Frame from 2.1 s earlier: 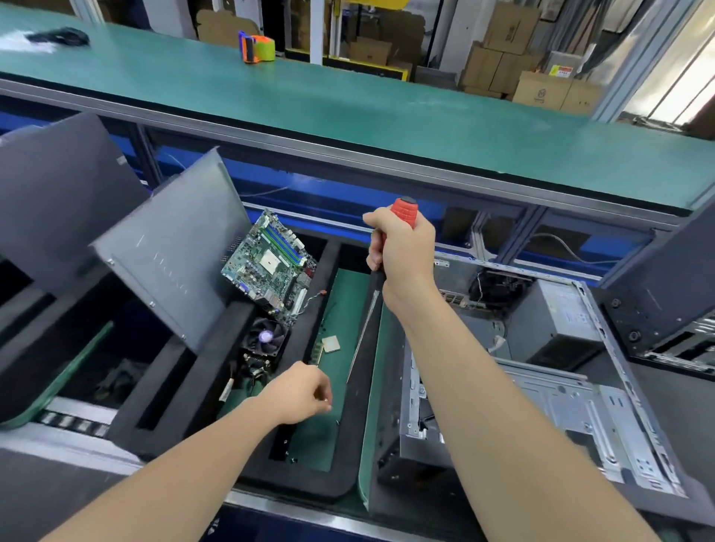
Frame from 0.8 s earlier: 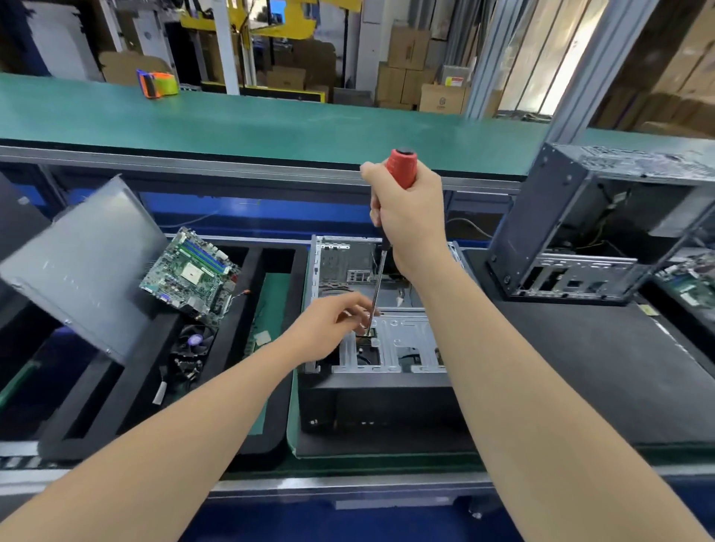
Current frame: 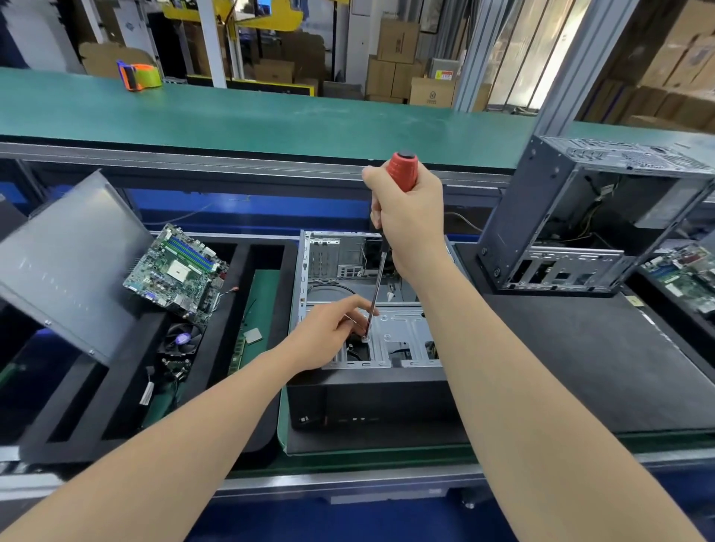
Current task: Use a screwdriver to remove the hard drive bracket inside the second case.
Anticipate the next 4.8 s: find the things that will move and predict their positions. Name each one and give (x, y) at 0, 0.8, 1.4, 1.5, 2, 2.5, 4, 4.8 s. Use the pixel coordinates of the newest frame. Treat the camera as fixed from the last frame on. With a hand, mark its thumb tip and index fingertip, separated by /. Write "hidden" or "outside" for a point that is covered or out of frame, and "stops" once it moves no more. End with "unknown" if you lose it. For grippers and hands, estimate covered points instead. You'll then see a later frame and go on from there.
red-handled screwdriver: (385, 245) (385, 238) (382, 239) (385, 237) (370, 233) (384, 241) (383, 233) (371, 234)
left hand: (344, 321)/(375, 315) (350, 320)/(374, 320) (383, 301)/(355, 313) (390, 301)/(354, 316) (399, 304)/(356, 315) (397, 305)/(356, 315) (405, 311)/(356, 315) (402, 311)/(358, 313)
right hand: (369, 175)/(377, 192) (364, 176)/(380, 186) (366, 177)/(384, 190) (370, 182)/(390, 191) (344, 184)/(362, 183) (368, 167)/(386, 184) (364, 171)/(389, 180) (338, 167)/(376, 183)

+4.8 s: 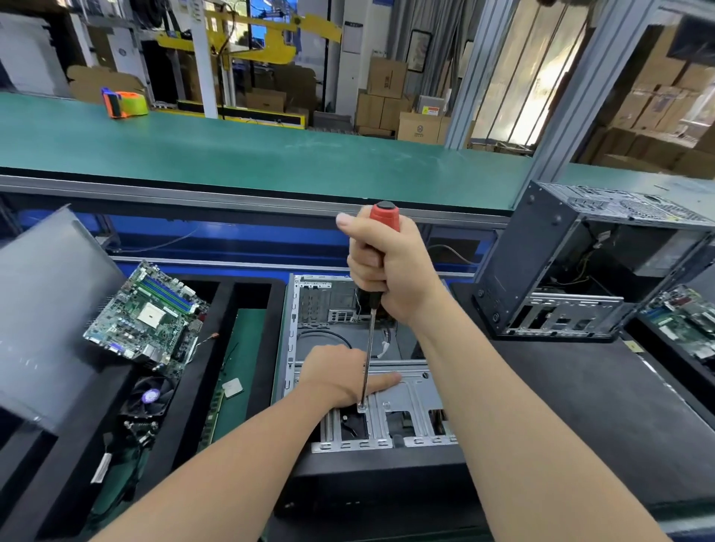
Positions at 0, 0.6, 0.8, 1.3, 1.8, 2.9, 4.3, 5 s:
red-handled screwdriver: (374, 303) (387, 305) (390, 304) (377, 301) (380, 302) (380, 301) (388, 298) (380, 301)
right hand: (338, 226)/(380, 244) (378, 222)/(390, 232) (373, 218)/(394, 237) (349, 229)/(376, 237) (356, 208)/(379, 234) (352, 226)/(386, 234) (379, 217)/(404, 227) (354, 233)/(384, 239)

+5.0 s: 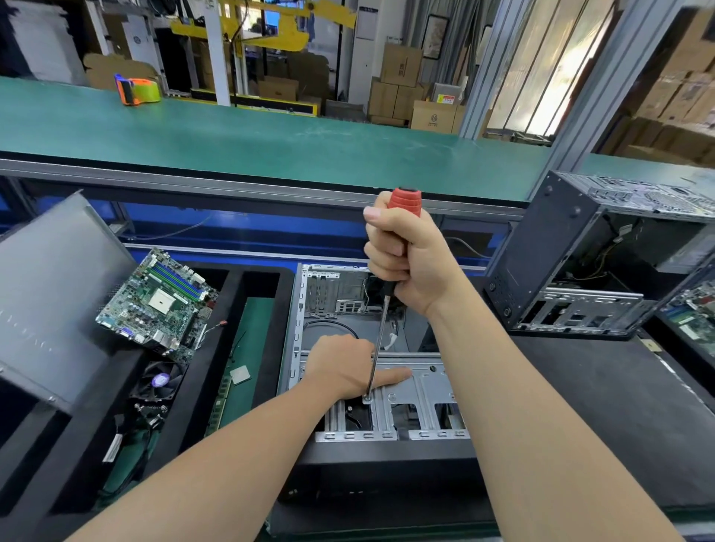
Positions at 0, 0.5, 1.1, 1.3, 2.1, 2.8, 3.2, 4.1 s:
red-handled screwdriver: (388, 292) (394, 290) (383, 294) (372, 290) (377, 292) (378, 291) (374, 289) (388, 287)
right hand: (361, 221)/(393, 227) (385, 200)/(399, 210) (354, 226)/(375, 223) (348, 213)/(367, 221) (346, 218)/(365, 221) (344, 221)/(376, 225) (352, 221)/(357, 220) (361, 201)/(378, 205)

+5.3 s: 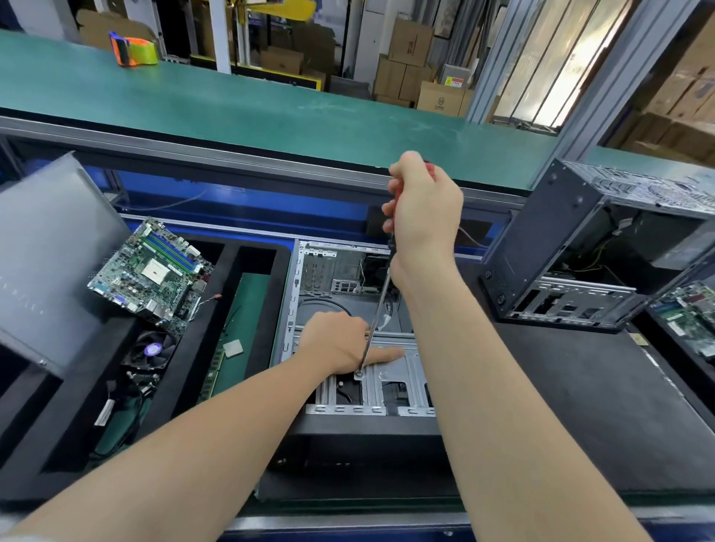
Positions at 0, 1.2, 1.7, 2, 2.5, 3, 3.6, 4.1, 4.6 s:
red-handled screwdriver: (390, 268) (398, 271) (383, 264) (393, 271) (397, 263) (408, 257) (404, 271) (416, 283) (411, 267)
left hand: (405, 351)/(353, 346) (409, 356)/(350, 346) (408, 354)/(351, 346) (406, 352)/(350, 346) (403, 348)/(351, 344) (360, 351)/(370, 342) (368, 371)/(359, 374) (362, 373)/(363, 373) (352, 341)/(350, 345)
right hand: (394, 173)/(395, 184) (395, 177)/(413, 195) (367, 181)/(384, 189) (403, 174)/(403, 184) (388, 187)/(402, 198) (400, 180)/(416, 193) (395, 191)/(411, 202) (410, 202)/(425, 214) (420, 186)/(432, 194)

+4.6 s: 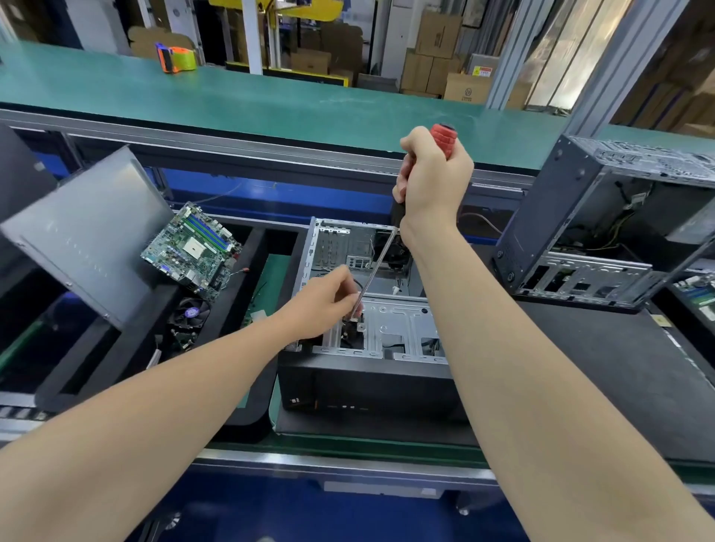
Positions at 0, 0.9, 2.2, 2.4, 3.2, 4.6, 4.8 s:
red-handled screwdriver: (398, 221) (249, 278) (309, 223) (307, 224) (308, 221) (313, 212) (306, 208)
left hand: (355, 296)/(352, 298) (240, 375)/(238, 366) (276, 302)/(304, 304) (275, 302)/(303, 305) (297, 279)/(310, 294) (341, 297)/(329, 293) (371, 303)/(335, 311)
right hand: (403, 150)/(413, 156) (247, 221)/(254, 229) (302, 142)/(313, 160) (301, 143)/(310, 160) (304, 140)/(311, 148) (295, 136)/(311, 150) (283, 132)/(312, 145)

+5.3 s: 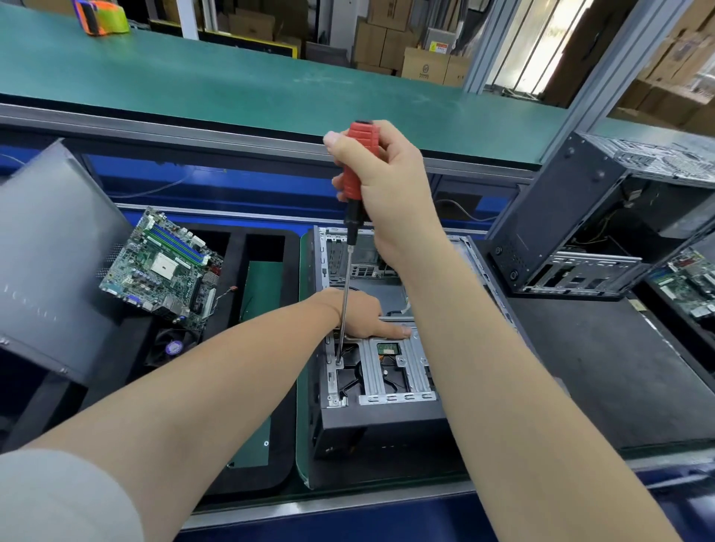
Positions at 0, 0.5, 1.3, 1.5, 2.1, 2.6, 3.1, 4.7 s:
red-handled screwdriver: (352, 238) (363, 240) (369, 247) (364, 241) (352, 238) (362, 243) (372, 246) (348, 241)
left hand: (399, 328)/(361, 331) (423, 338)/(369, 336) (388, 312)/(356, 328) (416, 334)/(372, 337) (393, 324)/(353, 333) (412, 336)/(366, 334) (403, 329)/(353, 330) (399, 328)/(363, 334)
right hand: (335, 146)/(347, 152) (341, 150)/(366, 163) (362, 143)/(381, 166) (344, 141)/(366, 165) (339, 132)/(347, 147) (344, 152)/(359, 159) (371, 143)/(376, 158) (310, 173)/(336, 179)

